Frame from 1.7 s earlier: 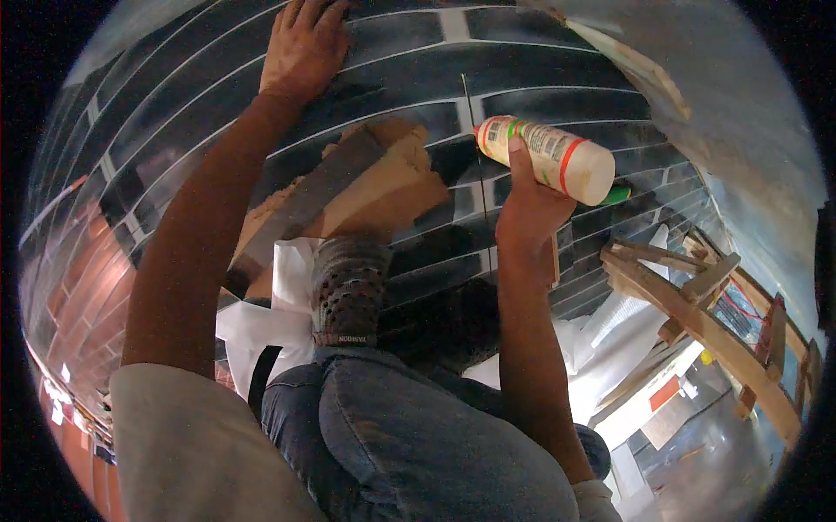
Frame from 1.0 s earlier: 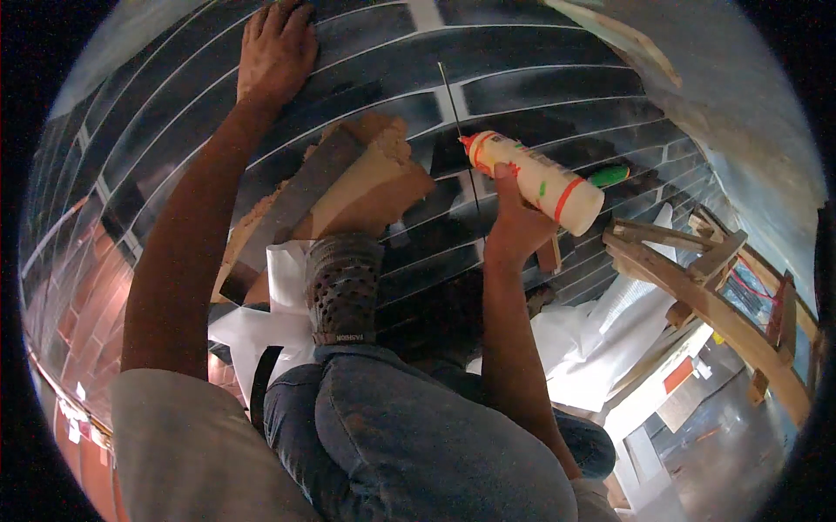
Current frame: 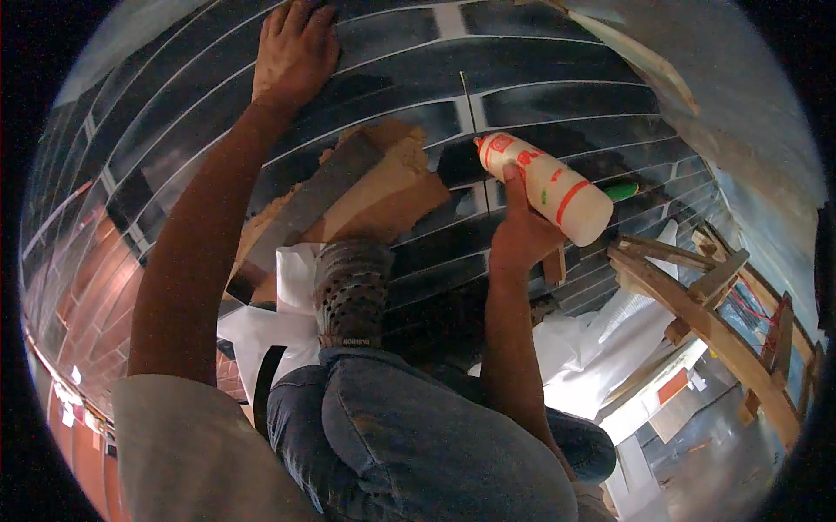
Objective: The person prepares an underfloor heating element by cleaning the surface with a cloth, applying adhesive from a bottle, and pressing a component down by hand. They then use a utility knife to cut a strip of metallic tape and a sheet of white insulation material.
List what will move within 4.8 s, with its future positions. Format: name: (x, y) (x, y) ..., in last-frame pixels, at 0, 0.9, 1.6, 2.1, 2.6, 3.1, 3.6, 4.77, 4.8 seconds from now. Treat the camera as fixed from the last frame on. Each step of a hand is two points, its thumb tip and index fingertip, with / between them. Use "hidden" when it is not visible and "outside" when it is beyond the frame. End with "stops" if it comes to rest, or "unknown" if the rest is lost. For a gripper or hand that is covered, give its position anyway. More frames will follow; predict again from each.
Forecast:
glue bottle with red cap: (547, 187) (544, 180) (549, 283) (560, 261) (553, 263) (553, 270) (552, 275) (575, 129) (577, 129)
left hand: (330, 29)/(335, 4) (330, 32)/(334, 8) (321, 28)/(323, 2) (317, 21)/outside (324, 22)/(326, 2) (320, 24)/(322, 4) (319, 24)/(323, 3) (325, 27)/(329, 9) (325, 27)/(330, 9)
right hand: (511, 164)/(568, 169) (510, 153)/(555, 162) (516, 255)/(552, 261) (513, 221)/(557, 225) (506, 220)/(551, 227) (511, 233)/(556, 236) (510, 242)/(552, 243) (517, 95)/(543, 101) (516, 94)/(543, 101)

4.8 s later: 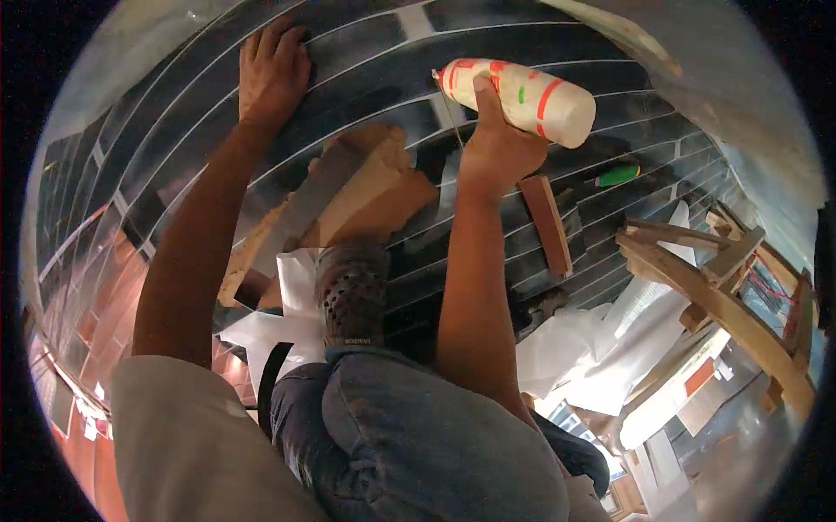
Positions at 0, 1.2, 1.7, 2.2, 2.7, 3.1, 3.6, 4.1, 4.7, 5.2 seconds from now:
glue bottle with red cap: (517, 99) (608, 212) (625, 155) stops
dark purple cloth: (489, 323) (489, 323) (489, 323) (489, 323) (489, 323) (489, 323) (489, 323) (484, 308) (450, 197) (409, 73)
right hand: (478, 81)/(510, 85) (612, 204)/(584, 180) (612, 155)/(596, 136) (413, 143)/(445, 104) (417, 138)/(438, 97) (456, 223)/(471, 187) (468, 236)/(480, 209) (462, 329)/(469, 310) (430, 230)/(437, 191) (375, 96)/(386, 56)

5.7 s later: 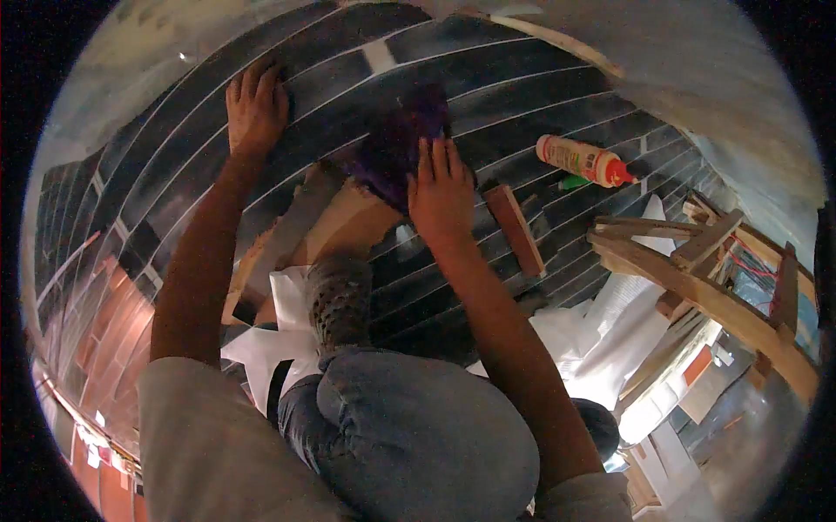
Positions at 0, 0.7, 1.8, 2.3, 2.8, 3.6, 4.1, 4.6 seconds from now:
dark purple cloth: (402, 150) (479, 263) (470, 242) (461, 220) (412, 120) (492, 278) (475, 241) (446, 140)
right hand: (411, 177)/(425, 138) (479, 275)/(498, 244) (461, 279)/(456, 248) (451, 259)/(446, 222) (404, 140)/(392, 104) (483, 299)/(483, 270) (436, 241)/(438, 205) (389, 142)/(383, 108)

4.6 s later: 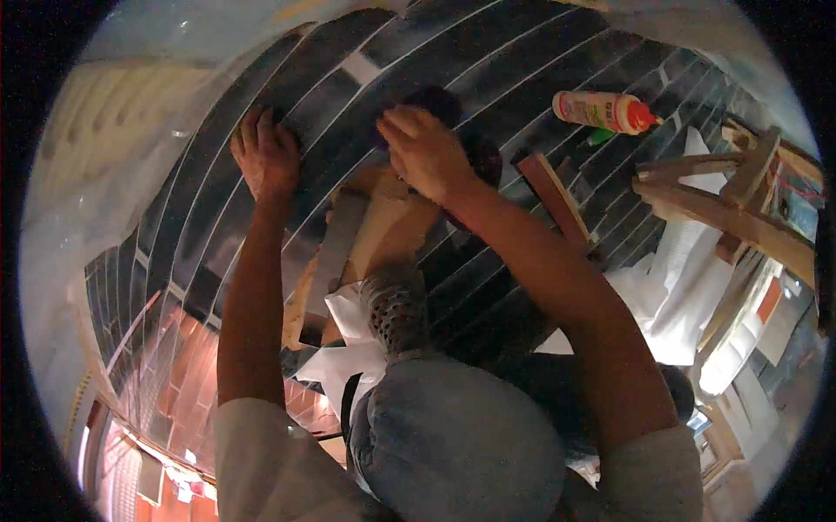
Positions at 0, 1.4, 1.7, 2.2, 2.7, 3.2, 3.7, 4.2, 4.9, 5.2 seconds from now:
dark purple cloth: (444, 137) (496, 201) (548, 266) (535, 282) (509, 242) (476, 191) (530, 251) (534, 251) (531, 250) (513, 244)
left hand: (281, 125)/(273, 107) (276, 125)/(270, 108) (271, 124)/(266, 106) (262, 120)/(257, 103) (263, 118)/(258, 104) (267, 122)/(259, 107) (283, 124)/(274, 104) (290, 211)/(262, 193) (250, 307)/(227, 310) (247, 302)/(223, 303)
right hand: (402, 146)/(384, 116) (479, 226)/(462, 196) (534, 285)/(521, 261) (513, 298)/(506, 272) (497, 289)/(493, 256) (469, 231)/(461, 207) (536, 280)/(523, 260) (546, 270)/(536, 247) (542, 263)/(530, 239) (527, 271)/(520, 245)

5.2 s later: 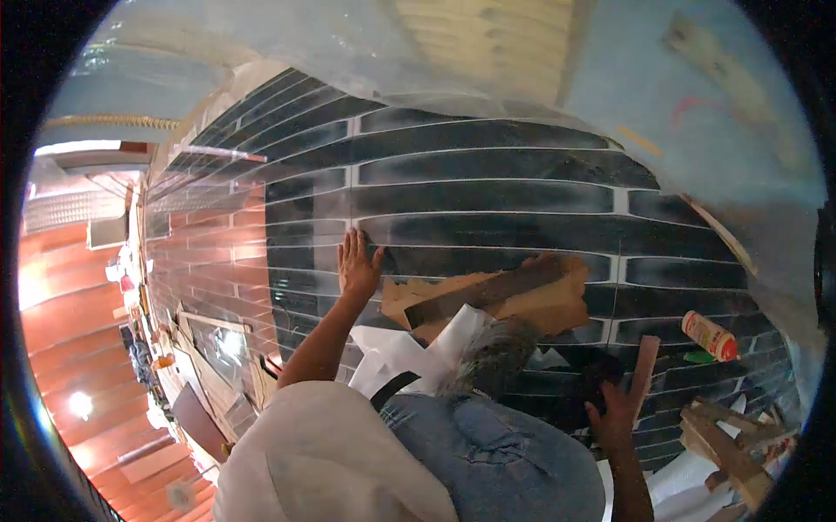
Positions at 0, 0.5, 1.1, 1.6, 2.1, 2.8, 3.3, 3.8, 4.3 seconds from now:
green-handled utility knife: (700, 358) (700, 358) (700, 358) (700, 358) (686, 351) (606, 451) (633, 449) hidden hidden
claw hammer: (617, 447) (617, 447) (617, 447) (617, 447) (617, 447) (603, 444) (627, 451) (618, 501) outside
left hand: (382, 253)/(362, 233) (471, 313)/(474, 307) (494, 362)/(502, 358) (483, 353)/(499, 352) (493, 351)/(510, 353) (503, 360)/(517, 358) (443, 304)/(449, 288) (462, 305)/(462, 292) (350, 414)/(355, 405)
right hand: (591, 407)/(602, 385) (613, 471)/(614, 467) (575, 447)/(572, 447) (646, 414)/(653, 410) (688, 349)/(700, 333) (596, 454)/(613, 447) (622, 445)/(633, 434) (623, 408)/(632, 396) outside

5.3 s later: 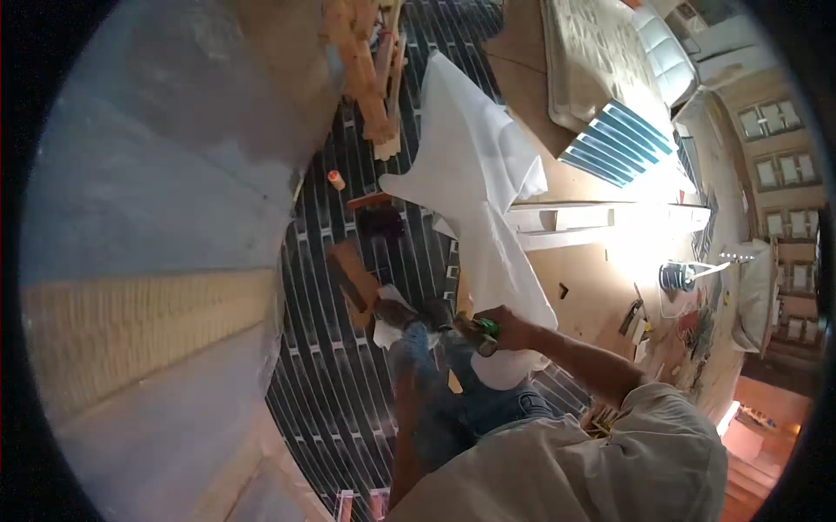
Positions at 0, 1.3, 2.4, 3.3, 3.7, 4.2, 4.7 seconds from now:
green-handled utility knife: (486, 326) (486, 415) (371, 509) outside outside outside outside
claw hammer: (477, 337) (497, 424) (384, 503) outside outside outside outside
large white foam sheet: (473, 189) (402, 445) outside hidden hidden hidden outside
left hand: (420, 383)/(411, 370) (418, 514)/(393, 493) outside outside outside outside outside
right hand: (479, 348)/(473, 324) (481, 414)/(473, 408) (386, 505)/(377, 500) outside outside outside outside

